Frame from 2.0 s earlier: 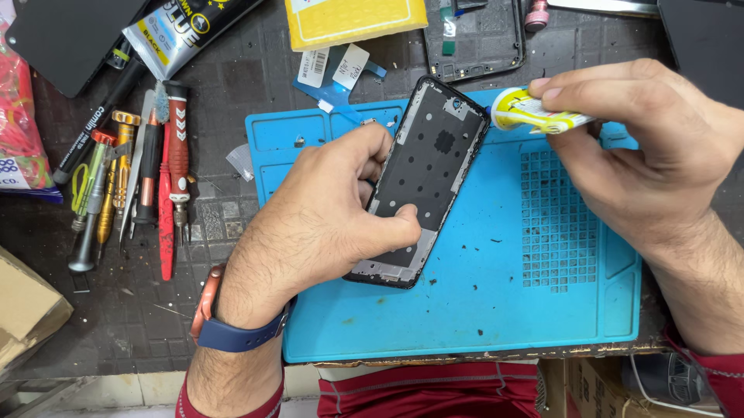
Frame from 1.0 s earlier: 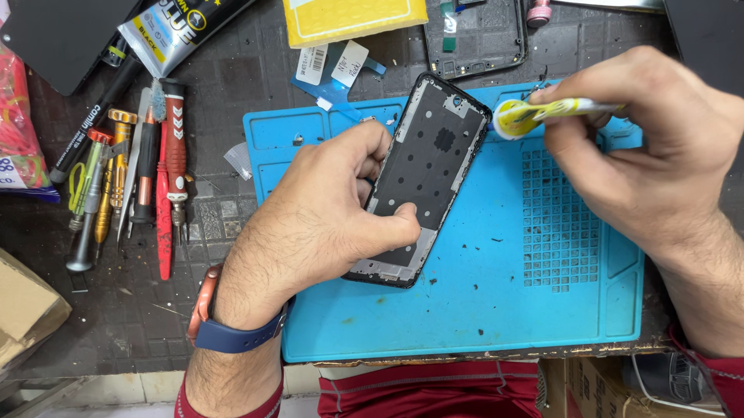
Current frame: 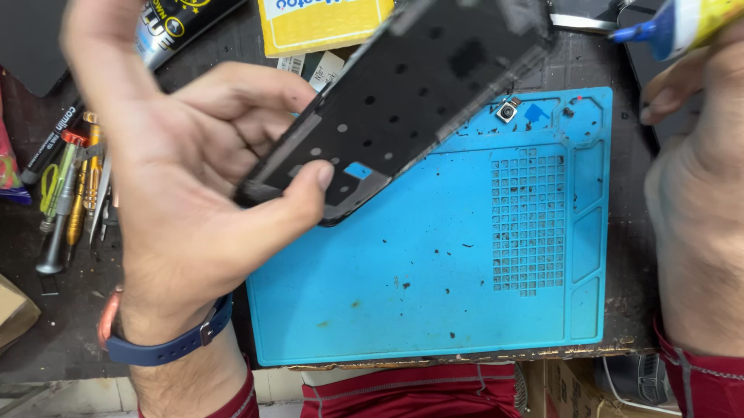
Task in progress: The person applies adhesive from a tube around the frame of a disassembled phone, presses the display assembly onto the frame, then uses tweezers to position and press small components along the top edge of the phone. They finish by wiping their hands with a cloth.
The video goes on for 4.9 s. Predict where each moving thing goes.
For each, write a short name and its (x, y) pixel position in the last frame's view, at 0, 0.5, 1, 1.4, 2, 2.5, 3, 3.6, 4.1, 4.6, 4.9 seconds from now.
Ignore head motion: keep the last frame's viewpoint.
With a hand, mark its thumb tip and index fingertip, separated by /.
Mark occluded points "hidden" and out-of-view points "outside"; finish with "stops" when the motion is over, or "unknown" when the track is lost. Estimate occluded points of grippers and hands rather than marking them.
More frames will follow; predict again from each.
black and silver phone frame: (401, 99) (340, 229) (391, 214) (397, 224) (401, 222) (407, 224) (403, 222) (402, 218) stops
yellow and white glue tube: (701, 21) (718, 19) (684, 40) (540, 133) (486, 150) (481, 154) (485, 152) (492, 146) (496, 142) (508, 138) (510, 141)
left hand: (321, 162)/outside (269, 196)/outside (404, 182)/(379, 96) (415, 188)/(389, 133) (423, 186)/(401, 129) (429, 193)/(415, 117) (424, 191)/(408, 117) (422, 185)/(404, 114) (418, 185)/(402, 114) stops
right hand: (685, 66)/(644, 101) (685, 72)/(658, 92) (685, 75)/(670, 83) (548, 126)/(582, 105) (485, 146)/(518, 141) (485, 148)/(517, 152) (485, 148)/(518, 147) (480, 150)/(521, 145) (493, 148)/(526, 133) (503, 149)/(538, 127) (504, 150)/(535, 131)

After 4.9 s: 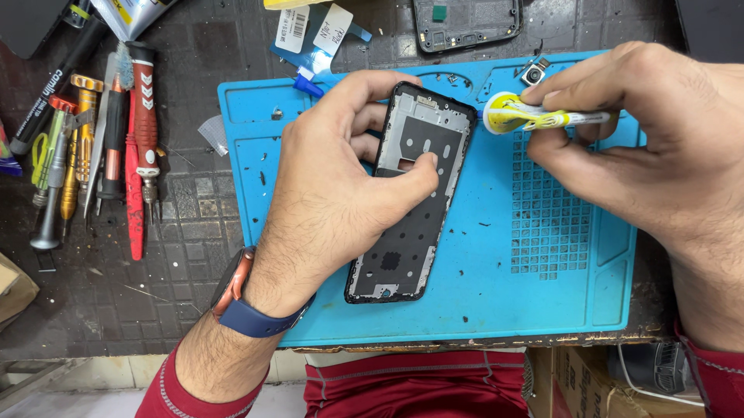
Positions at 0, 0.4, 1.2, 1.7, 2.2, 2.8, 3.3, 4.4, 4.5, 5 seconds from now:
yellow and white glue tube: (532, 115) (527, 130) (514, 156) (500, 188) (484, 219) (474, 254) (466, 277) (452, 306) (451, 306) (468, 282)
left hand: (432, 158)/(412, 86) (430, 158)/(409, 85) (430, 157)/(410, 86) (428, 158)/(407, 84) (428, 156)/(407, 87) (427, 151)/(406, 81) (425, 148)/(399, 76) (421, 149)/(394, 75) (430, 141)/(401, 63) (425, 149)/(396, 71)
right hand: (525, 126)/(561, 103) (522, 142)/(548, 107) (513, 173)/(537, 137) (501, 196)/(522, 171) (498, 232)/(510, 208) (499, 280)/(497, 243) (489, 296)/(490, 263) (479, 320)/(481, 288) (478, 319)/(482, 289) (486, 297)/(490, 270)

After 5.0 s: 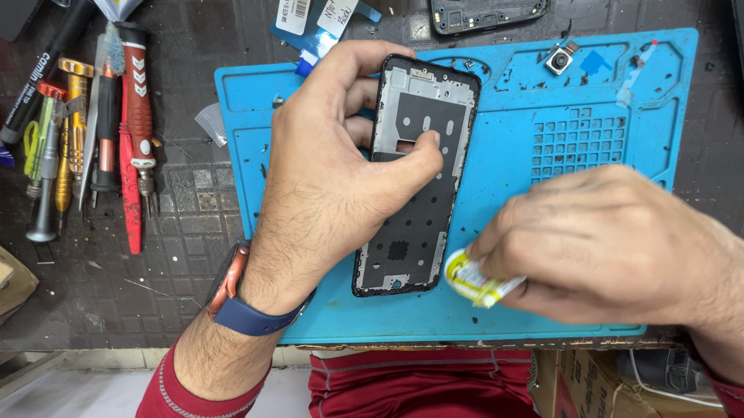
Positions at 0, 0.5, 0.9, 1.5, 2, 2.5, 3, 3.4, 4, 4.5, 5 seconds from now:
black and silver phone frame: (415, 176) (417, 174) (417, 172) (419, 175) (418, 173) (420, 173) (418, 175) (417, 175) (418, 172) (420, 171) (408, 139)
yellow and white glue tube: (477, 279) (592, 148) (719, 5) (556, 90) (547, 107) (544, 114) (527, 136) (526, 137) (536, 133) (550, 142) (603, 129)
left hand: (436, 140)/(406, 55) (435, 137)/(405, 54) (434, 133)/(406, 54) (438, 136)/(412, 58) (436, 138)/(410, 54) (440, 138)/(411, 55) (439, 138)/(411, 55) (436, 139)/(411, 56) (437, 140)/(411, 56) (437, 137)/(410, 52) (419, 90)/(372, 17)
right hand: (495, 294)/(501, 268) (638, 93)/(706, 60) (613, 93)/(682, 60) (558, 88)/(604, 65) (555, 108)/(591, 79) (533, 114)/(570, 86) (530, 135)/(555, 106) (524, 137)/(551, 106) (533, 137)/(565, 103) (556, 143)/(595, 109) (589, 131)/(641, 96)

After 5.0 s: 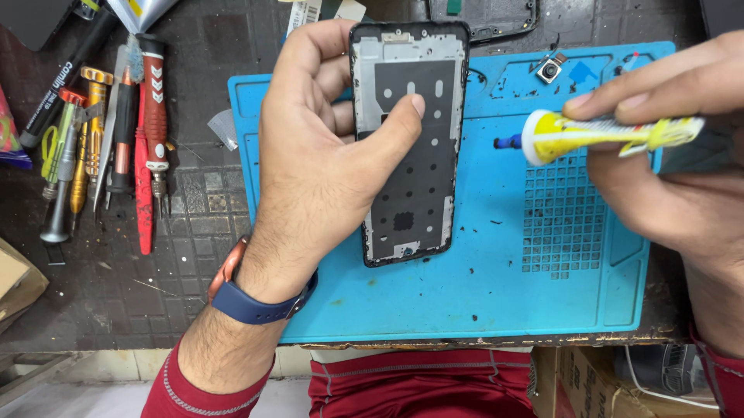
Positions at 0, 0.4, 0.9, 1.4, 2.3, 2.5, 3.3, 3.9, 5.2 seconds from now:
black and silver phone frame: (408, 145) (407, 144) (433, 156) (434, 164) (454, 182) (461, 184) (466, 196) (490, 197) (454, 172)
yellow and white glue tube: (593, 135) (516, 222) (535, 166) (499, 210) (455, 290) (452, 289) (594, 105) outside (631, 36)
left hand: (418, 98)/(373, 31) (413, 101)/(367, 38) (430, 118)/(401, 52) (429, 125)/(406, 62) (437, 122)/(447, 79) (432, 119)/(453, 87) (445, 157)/(460, 105) (475, 238)/(479, 99) (423, 208)/(454, 119)
right hand: (580, 137)/(627, 103) (518, 234)/(538, 194) (535, 189)/(564, 152) (504, 227)/(512, 193) (499, 296)/(469, 264) (481, 282)/(472, 269) (606, 117)/(639, 89) (731, 61)/(722, 47) (639, 39)/(674, 25)

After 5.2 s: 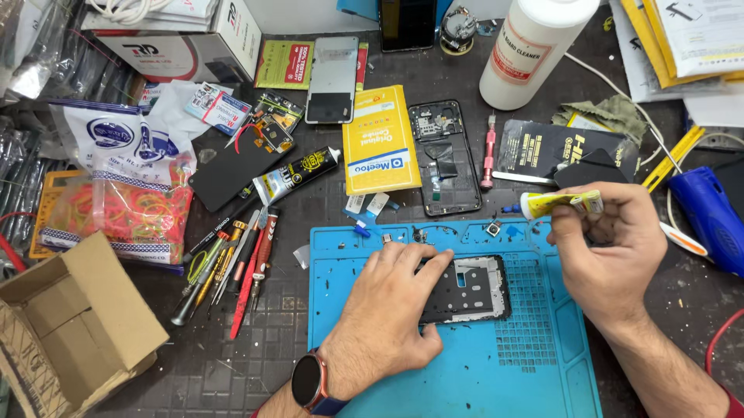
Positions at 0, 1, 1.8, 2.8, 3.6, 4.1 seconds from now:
yellow and white glue tube: (556, 204) (537, 216) (521, 240) (494, 276) (492, 275) (345, 156)
small blue tube cap: (362, 231) (362, 229) (410, 249) (436, 261) (454, 273) (323, 201)
left hand: (427, 327)/(446, 255) (371, 232)/(354, 227) (426, 255)/(418, 243) (429, 273)/(438, 239) (454, 293)/(458, 246) (350, 191)/(319, 188)
right hand: (561, 206)/(580, 199) (540, 218)/(558, 204) (528, 237)/(544, 222) (503, 282)/(520, 268) (498, 281)/(523, 268) (555, 222)/(582, 180)

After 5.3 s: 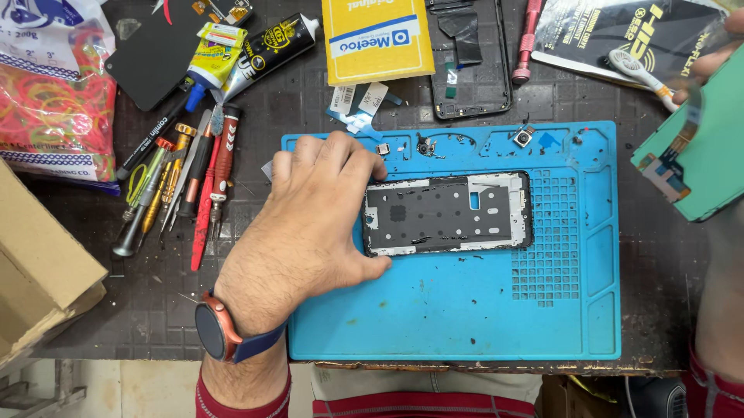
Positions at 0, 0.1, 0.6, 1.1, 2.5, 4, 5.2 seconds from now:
black and silver phone frame: (448, 214) (448, 213) (466, 203) (469, 189) (478, 188) (477, 202) (492, 166)
phone display assembly with flex cable: (700, 145) (696, 147) (645, 125) (617, 117) (555, 178) (475, 188) (443, 159)
left hand: (377, 263)/(375, 174) (376, 262)/(373, 174) (416, 254)/(403, 154) (426, 242)/(406, 135) (441, 252)/(439, 119) (441, 262)/(458, 128) (447, 175)/(440, 106)
right hand: (731, 100)/(718, 53) (731, 107)/(709, 62) (653, 204)/(652, 89) (572, 203)/(634, 82) (537, 244)/(598, 123) (483, 247)/(516, 189) (531, 191)/(535, 159)

